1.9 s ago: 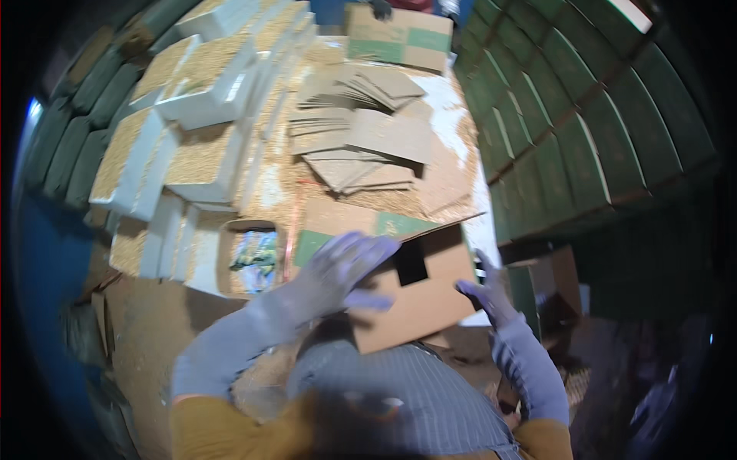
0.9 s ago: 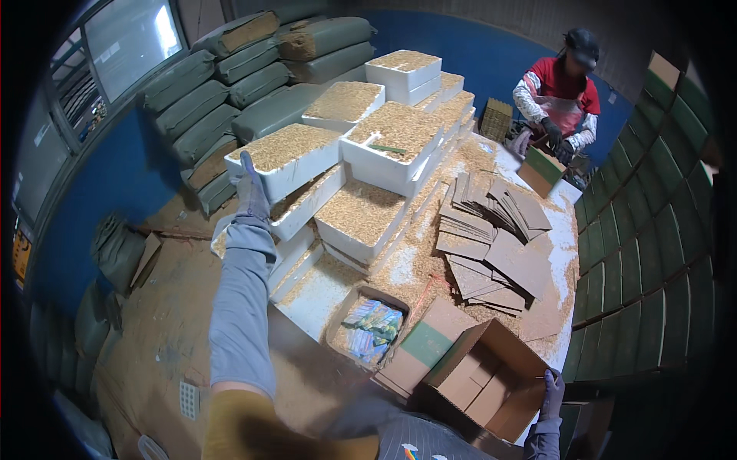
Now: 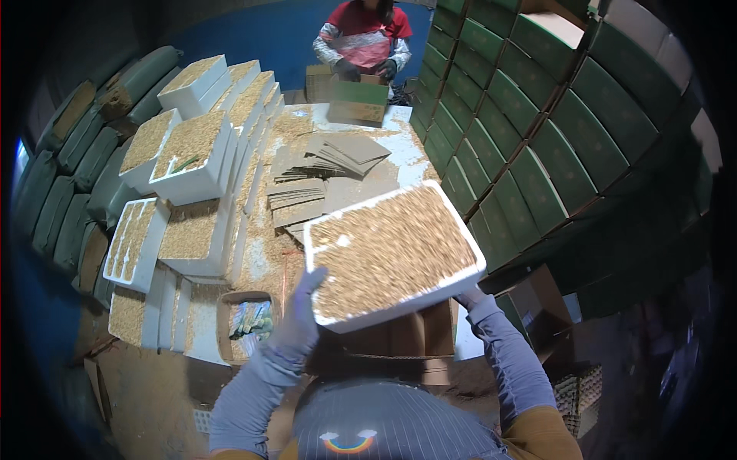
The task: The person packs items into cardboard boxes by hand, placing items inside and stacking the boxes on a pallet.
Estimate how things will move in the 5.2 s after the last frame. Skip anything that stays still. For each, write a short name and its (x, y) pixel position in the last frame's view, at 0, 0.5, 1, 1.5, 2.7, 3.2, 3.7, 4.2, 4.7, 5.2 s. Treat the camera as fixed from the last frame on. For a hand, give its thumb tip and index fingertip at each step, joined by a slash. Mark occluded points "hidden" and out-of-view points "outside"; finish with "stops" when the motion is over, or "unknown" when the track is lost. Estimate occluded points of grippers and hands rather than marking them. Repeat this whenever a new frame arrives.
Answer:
green and brown cardboard box: (397, 336) (397, 336) (397, 336) (384, 331) (425, 337) (602, 381) (546, 301) (539, 301) stops
green and brown cardboard box: (295, 282) (295, 282) (295, 282) (295, 282) (295, 282) (295, 282) (295, 282) (382, 314) (373, 333) (373, 350)
white foam tray filled with husks: (394, 255) (386, 332) (379, 327) hidden hidden hidden hidden hidden hidden hidden
cardboard divider sheet: (363, 187) (363, 187) (368, 197) (364, 335) (417, 333) (603, 375) (526, 299) (540, 295) hidden hidden
small printed packet: hidden hidden hidden (233, 333) (395, 359) (580, 389) (511, 309) (528, 299) hidden hidden
left hand: (322, 282)/(325, 262) (338, 336)/(324, 312) (302, 340)/(295, 323) (241, 331)/(231, 335) (367, 322)/(354, 305) (483, 294)/(481, 292) (449, 303)/(452, 292) (342, 389)/(330, 349) (336, 375)/(342, 356) (338, 305)/(336, 297)
right hand: (444, 265)/(438, 259) (431, 261)/(424, 264) (415, 210)/(412, 204) (430, 365)/(414, 356) (436, 348)/(454, 327) (580, 421)/(572, 410) (536, 368)/(528, 361) (427, 338)/(440, 327) (447, 336)/(462, 328) (443, 332)/(443, 316)

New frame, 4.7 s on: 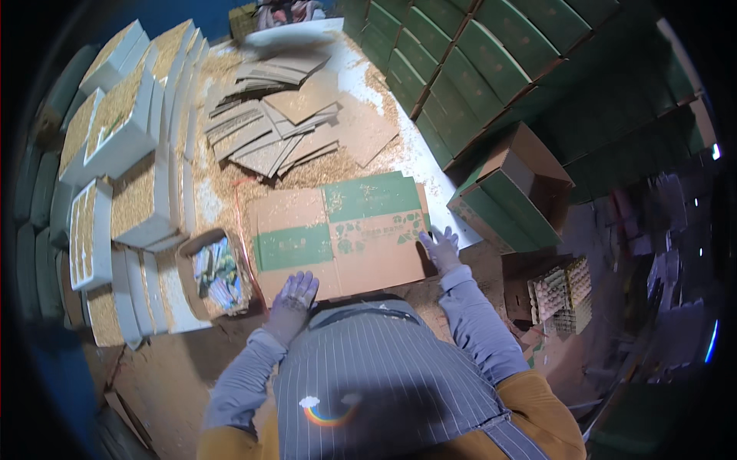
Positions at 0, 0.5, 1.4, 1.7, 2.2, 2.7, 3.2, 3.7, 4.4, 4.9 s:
green and brown cardboard box: (336, 239) (330, 245) (360, 223) (343, 203) (363, 225) (365, 229) (362, 241) stops
white foam tray filled with husks: (90, 236) (90, 236) (90, 236) (90, 236) (95, 237) (96, 252) (363, 175) (353, 240) (345, 243) hidden
cardboard divider sheet: (305, 98) (305, 98) (305, 98) (305, 98) (305, 98) (305, 98) (305, 98) (305, 98) (320, 123) (356, 242)
small printed packet: hidden hidden hidden hidden hidden hidden hidden hidden (216, 272) (335, 250)
left hand: (316, 301)/(316, 278) (287, 211)/(286, 206) (344, 246)/(341, 197) (287, 218)/(293, 201) (101, 277)/(87, 274) (94, 294)/(99, 278) (312, 227)/(308, 203) (321, 265)/(289, 243) (216, 275)/(208, 277) (331, 255)/(325, 245)
right hand: (422, 234)/(436, 225) (415, 223)/(409, 203) (410, 200)/(411, 177) (416, 156)/(401, 143) (413, 161)/(406, 169) (414, 170)/(408, 172) (401, 148)/(391, 155) (335, 144)/(341, 144) (373, 126)/(374, 122) (404, 271)/(401, 269)

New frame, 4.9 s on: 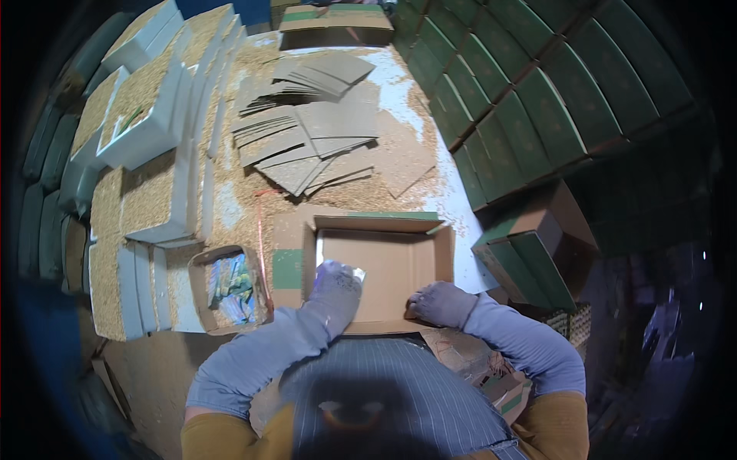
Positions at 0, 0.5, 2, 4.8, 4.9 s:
green and brown cardboard box: (380, 274) (372, 275) (575, 241) stops
green and brown cardboard box: (288, 262) (288, 262) (397, 255) (393, 280) (386, 281)
white foam tray filled with husks: (144, 113) (144, 113) (144, 113) (155, 111) (134, 133)
cardboard divider sheet: (378, 274) (388, 279) (589, 240) stops
small printed packet: (355, 276) (367, 261) (563, 224) stops
left hand: (354, 290)/(350, 278) (323, 271)/(307, 267) (422, 270)/(425, 241) (134, 128)/(126, 147) (108, 168)/(118, 154)
right hand: (422, 312)/(419, 308) (407, 267)/(418, 255) (534, 318)/(530, 312) (460, 232)/(451, 233) (456, 232)/(446, 232)

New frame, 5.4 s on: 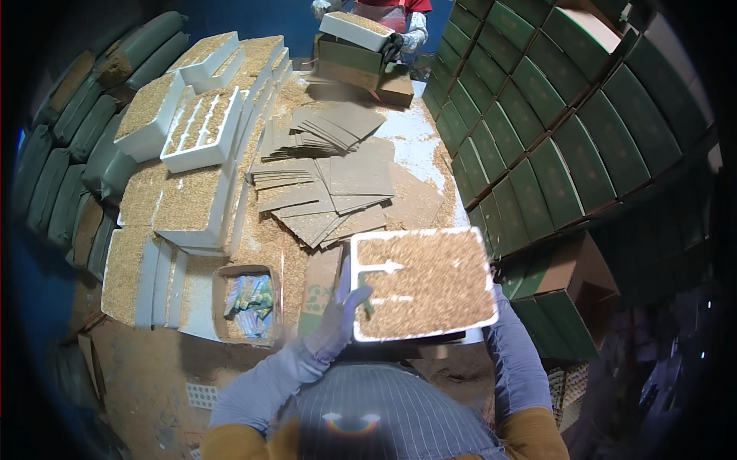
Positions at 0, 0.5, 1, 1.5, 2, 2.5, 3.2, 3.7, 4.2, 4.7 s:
green and brown cardboard box: (403, 343) (403, 343) (403, 343) (403, 343) (388, 310) (389, 310) (523, 405) (602, 311) (597, 291) (597, 291)
green and brown cardboard box: (320, 293) (320, 293) (320, 293) (320, 293) (320, 293) (320, 293) (320, 293) (320, 293) (390, 309) (402, 289)
white foam tray filled with husks: (423, 284) (393, 320) (392, 317) (392, 317) hidden hidden hidden hidden hidden hidden
cardboard divider sheet: (360, 170) (360, 170) (378, 175) (428, 181) (392, 310) (383, 313) (520, 415) (579, 312) hidden hidden
small printed packet: hidden hidden hidden (229, 309) (385, 307) (375, 317) (494, 418) (558, 316) (586, 303) hidden
left hand: (368, 290)/(358, 259) (351, 318)/(342, 291) (256, 315)/(246, 303) (235, 310)/(233, 301) (380, 336)/(374, 302) (319, 294)/(319, 282) (464, 295)/(486, 282) (524, 271)/(515, 263) (346, 348)/(347, 317) (364, 338)/(358, 300)
right hand: (465, 249)/(453, 248) (430, 213)/(424, 215) (403, 177)/(412, 184) (487, 210)/(487, 200) (418, 348)/(418, 346) (448, 312)/(444, 301) (515, 440)/(510, 429) (616, 343)/(607, 335) (465, 362)/(461, 362) (490, 310)/(482, 307)

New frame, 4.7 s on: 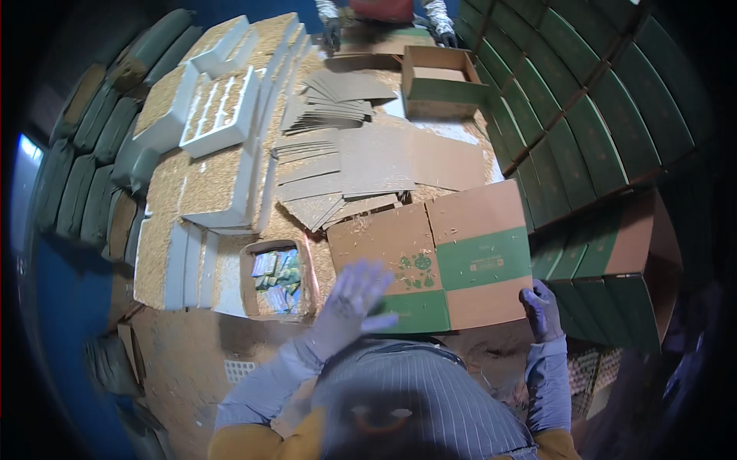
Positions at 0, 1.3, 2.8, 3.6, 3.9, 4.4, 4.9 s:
green and brown cardboard box: (432, 262) (413, 322) (399, 253) (417, 278) stops
white foam tray filled with husks: (221, 112) (221, 112) (221, 112) (224, 107) (244, 106) (445, 248) (412, 289)
left hand: (391, 316)/(384, 275) (409, 276)/(416, 236) (359, 273)/(372, 236) (213, 110)/(197, 148) (218, 126)/(218, 125) (387, 252)/(380, 215) (384, 294)/(364, 266)
right hand: (526, 286)/(519, 282) (469, 296)/(476, 284) (480, 222)/(476, 204) (475, 238)/(474, 232) (479, 243)/(478, 237) (490, 222)/(484, 221) (429, 191)/(436, 185)

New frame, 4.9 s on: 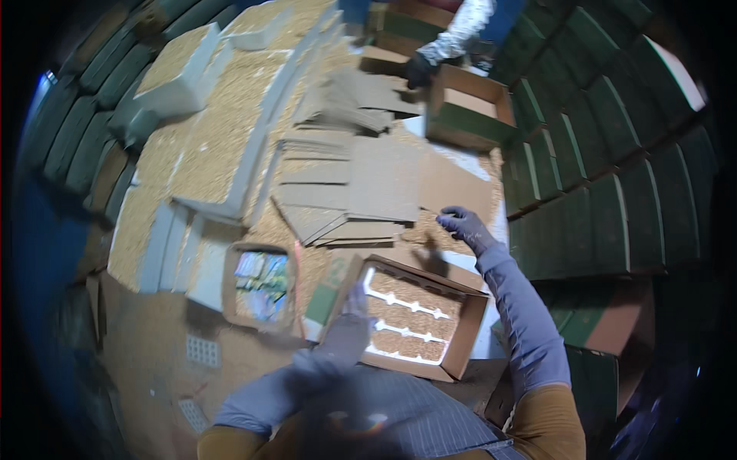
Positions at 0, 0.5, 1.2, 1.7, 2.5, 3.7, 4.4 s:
green and brown cardboard box: (409, 319) (409, 319) (419, 313) (412, 311) (527, 450) (636, 346) (636, 346)
green and brown cardboard box: (328, 287) (328, 287) (328, 287) (328, 287) (328, 287) (430, 336) (440, 332)
white foam tray filled with husks: (405, 322) (394, 336) (394, 336) hidden hidden hidden hidden
cardboard divider sheet: (383, 178) (422, 169) (432, 312) (416, 317) (537, 454) hidden hidden
small printed packet: hidden (260, 263) (403, 302) (386, 321) hidden hidden hidden
left hand: (374, 317)/(360, 284) (269, 272)/(257, 260) (386, 311)/(382, 303) (347, 269)/(348, 251) (534, 310)/(547, 293) (370, 355)/(371, 327) (398, 269)/(386, 259)
right hand: (440, 221)/(447, 215) (463, 180)/(463, 179) (436, 356)/(432, 348) (475, 320)/(472, 310) outside (463, 350)/(479, 345) (504, 328)/(527, 310)

